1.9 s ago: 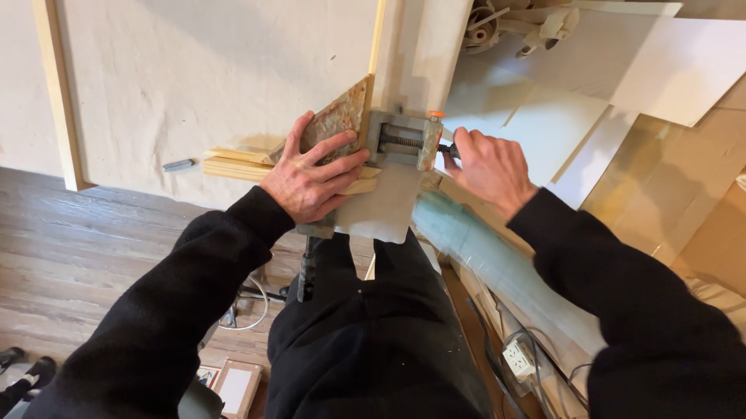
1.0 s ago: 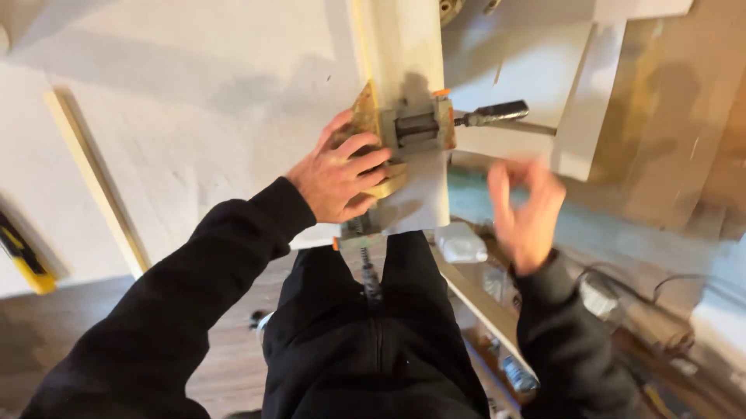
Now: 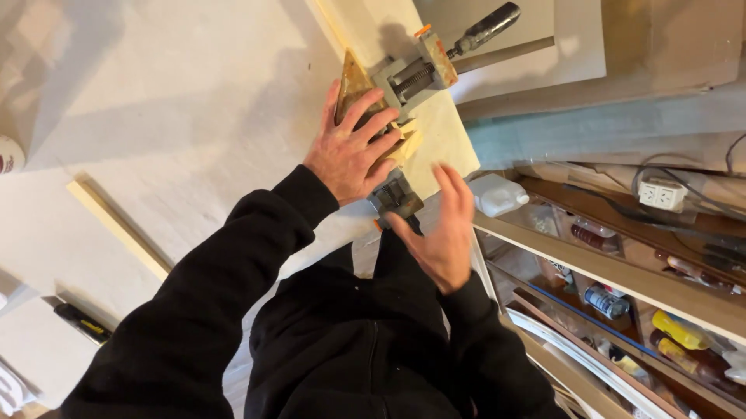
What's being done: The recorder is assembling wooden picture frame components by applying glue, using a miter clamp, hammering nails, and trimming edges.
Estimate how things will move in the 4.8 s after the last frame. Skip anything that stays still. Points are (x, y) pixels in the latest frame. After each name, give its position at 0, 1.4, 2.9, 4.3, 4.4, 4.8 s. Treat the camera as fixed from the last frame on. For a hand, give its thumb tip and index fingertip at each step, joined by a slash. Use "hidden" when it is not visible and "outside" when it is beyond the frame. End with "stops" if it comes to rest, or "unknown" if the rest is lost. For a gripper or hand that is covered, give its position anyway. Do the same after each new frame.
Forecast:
rusty triangular plate: (353, 84) (351, 127) stops
short thin wooden frame strip: hidden (352, 189) (350, 177) (333, 184) stops
thick mitered wooden moulding piece: (402, 149) (347, 197) (348, 186) (331, 195) stops
black clamp screw handle: hidden hidden hidden (445, 246) (445, 246) (437, 260)
left hand: (393, 166)/(395, 135) (313, 196)/(324, 176) (311, 192)/(320, 172) (305, 195)/(316, 177) stops
right hand: (391, 216)/(437, 166) (377, 193)/(400, 152) (429, 166)/(461, 144) (453, 165)/(463, 157) (458, 203)/(469, 200) (422, 267)/(440, 251)

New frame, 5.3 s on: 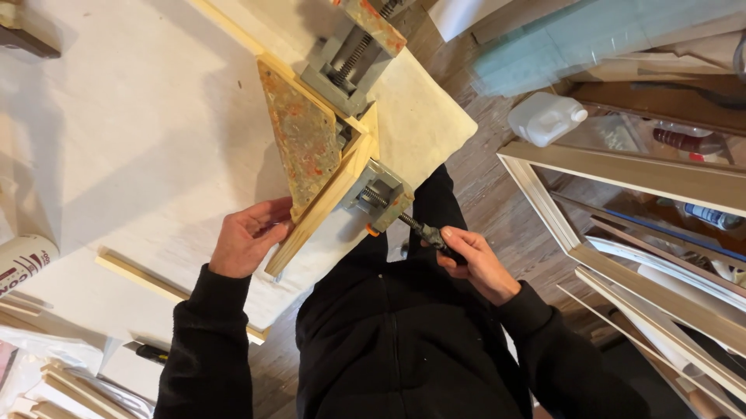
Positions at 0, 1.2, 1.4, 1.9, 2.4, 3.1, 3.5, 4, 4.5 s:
short thin wooden frame strip: (324, 191) (310, 199) (301, 203) (299, 204) (300, 205) (314, 226) stops
thick mitered wooden moulding piece: (323, 205) (312, 218) (304, 222) (303, 221) (306, 213) (326, 222) stops
black clamp screw handle: (444, 244) (444, 235) (444, 235) (444, 235) (444, 235) (444, 235) (452, 231) (463, 214) (443, 217)
left hand: (286, 226)/(291, 199) (272, 238)/(276, 208) (275, 238)/(281, 210) (277, 239)/(282, 212) (277, 234)/(278, 207) (422, 285)/(421, 264) (471, 221)/(473, 235) (460, 205)/(468, 217) (443, 214)/(425, 222)
right hand: (446, 230)/(427, 245) (381, 133)/(390, 158) (344, 148)/(351, 126) (329, 151)/(345, 117) (353, 138)/(357, 115) (471, 120)/(475, 87) outside outside (458, 4)/outside

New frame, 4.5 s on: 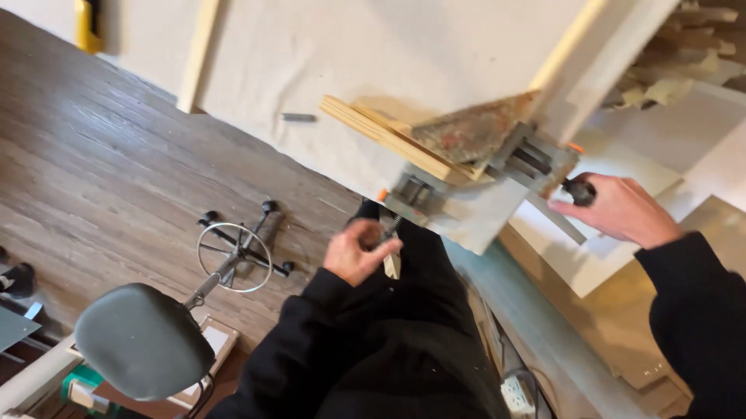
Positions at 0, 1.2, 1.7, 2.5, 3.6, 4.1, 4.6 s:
black clamp screw handle: (580, 191) (567, 183) stops
black clamp screw handle: (373, 239) (337, 258) (337, 258) (337, 258) hidden hidden hidden
gray strip of brad nails: (298, 118) (240, 246) (241, 257) (271, 142) stops
small brad nail: hidden hidden hidden (350, 222) (451, 161) hidden hidden
left hand: (392, 239)/(373, 225) (260, 248)/(274, 244) (265, 263)/(273, 259) (286, 145)/(286, 136) (446, 173)/(445, 166) (438, 178)/(441, 171) (437, 175)/(440, 166)
right hand: (554, 206)/(576, 193) (272, 262)/(256, 237) (276, 269)/(262, 252) (357, 223)/(356, 222) (462, 171)/(457, 160) unknown

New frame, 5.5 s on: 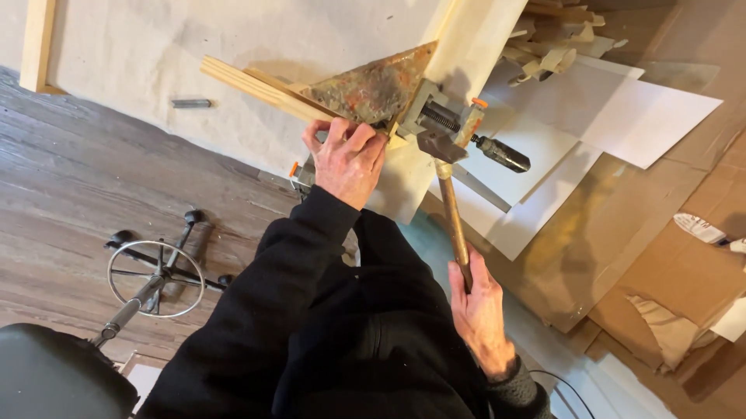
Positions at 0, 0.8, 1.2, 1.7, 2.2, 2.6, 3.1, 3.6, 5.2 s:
wooden-handled hammer: (451, 207) (429, 206) (429, 205) (441, 204) (472, 209) (441, 201) (444, 182) (431, 193) outside
left hand: (382, 145)/(380, 140) (382, 149)/(381, 144) (381, 146)/(381, 143) (379, 142)/(378, 140) (364, 147)/(375, 63) (367, 139)/(384, 53) (367, 132)/(383, 46) (369, 133)/(387, 49) (342, 216)/(301, 189)
right hand: (452, 264)/(462, 240) (437, 260)/(448, 235) (438, 262)/(449, 236) (443, 264)/(453, 240) (466, 277)/(473, 253) (445, 264)/(447, 249) (433, 238)/(436, 229) (434, 238)/(438, 228) outside

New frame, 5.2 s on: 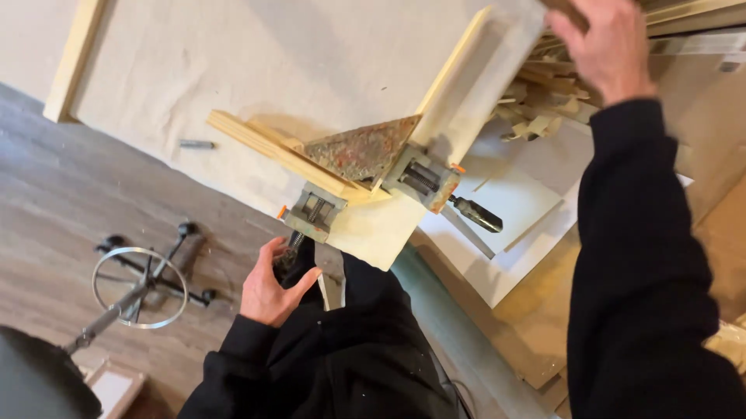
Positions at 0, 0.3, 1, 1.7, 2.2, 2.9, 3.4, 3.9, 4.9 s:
rusty triangular plate: (364, 148) (364, 148) (364, 148) (364, 148) (364, 148) (364, 148) (364, 148) (376, 154) (328, 76)
long thin wooden frame strip: (436, 91) (436, 91) (436, 91) (436, 91) (436, 91) (436, 91) (436, 91) (436, 91) (429, 130)
short thin wooden frame strip: (294, 145) (294, 145) (294, 145) (294, 145) (294, 145) (294, 145) (294, 145) (294, 145) (298, 176)
black clamp screw handle: (479, 215) (479, 215) (470, 217) (485, 217) (491, 223) (485, 228) (485, 225) (480, 238) (480, 238)
black clamp screw handle: (286, 261) (296, 270) (290, 264) (288, 278) (287, 286) (281, 286) hidden hidden (280, 286)
wooden-handled hammer: (568, 12) hidden hidden hidden hidden hidden hidden hidden outside
left hand: (316, 272)/(283, 240) (315, 265)/(297, 262) (302, 268)/(294, 272) (307, 277)/(283, 263) (278, 267)/(299, 299) (268, 275)/(297, 280) (345, 192)/(326, 132) (361, 188)/(348, 126) (325, 199)/(313, 137)

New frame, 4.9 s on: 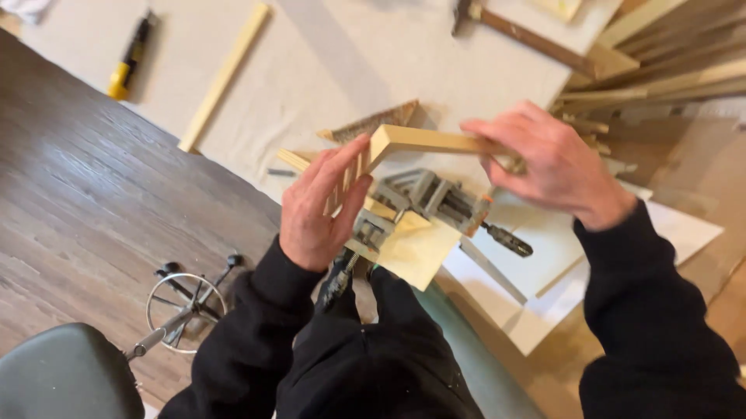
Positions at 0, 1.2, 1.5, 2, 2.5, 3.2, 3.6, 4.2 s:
long thin wooden frame strip: (449, 142) (148, 103) (110, 114) (107, 68) (204, 50) (196, 41) stops
short thin wooden frame strip: (353, 172) outside outside outside hidden hidden hidden hidden
yellow and black utility knife: (132, 56) (132, 56) (132, 56) (132, 56) (132, 56) (132, 56) (138, 46) (390, 302)
left hand: (372, 186)/(365, 139) (64, 143)/(30, 86) (30, 138)/outside (52, 141)/(17, 114) (165, 127)/(145, 115) (166, 126)/(151, 111) (142, 78)/(129, 60) (363, 292)/(388, 251)
right hand: (481, 167)/(464, 134) (86, 147)/(20, 39) (71, 158)/outside (150, 181)/(122, 155) (255, 231)/(265, 232) (258, 257)/(258, 250) (281, 263)/(282, 251) (398, 282)/(407, 265)

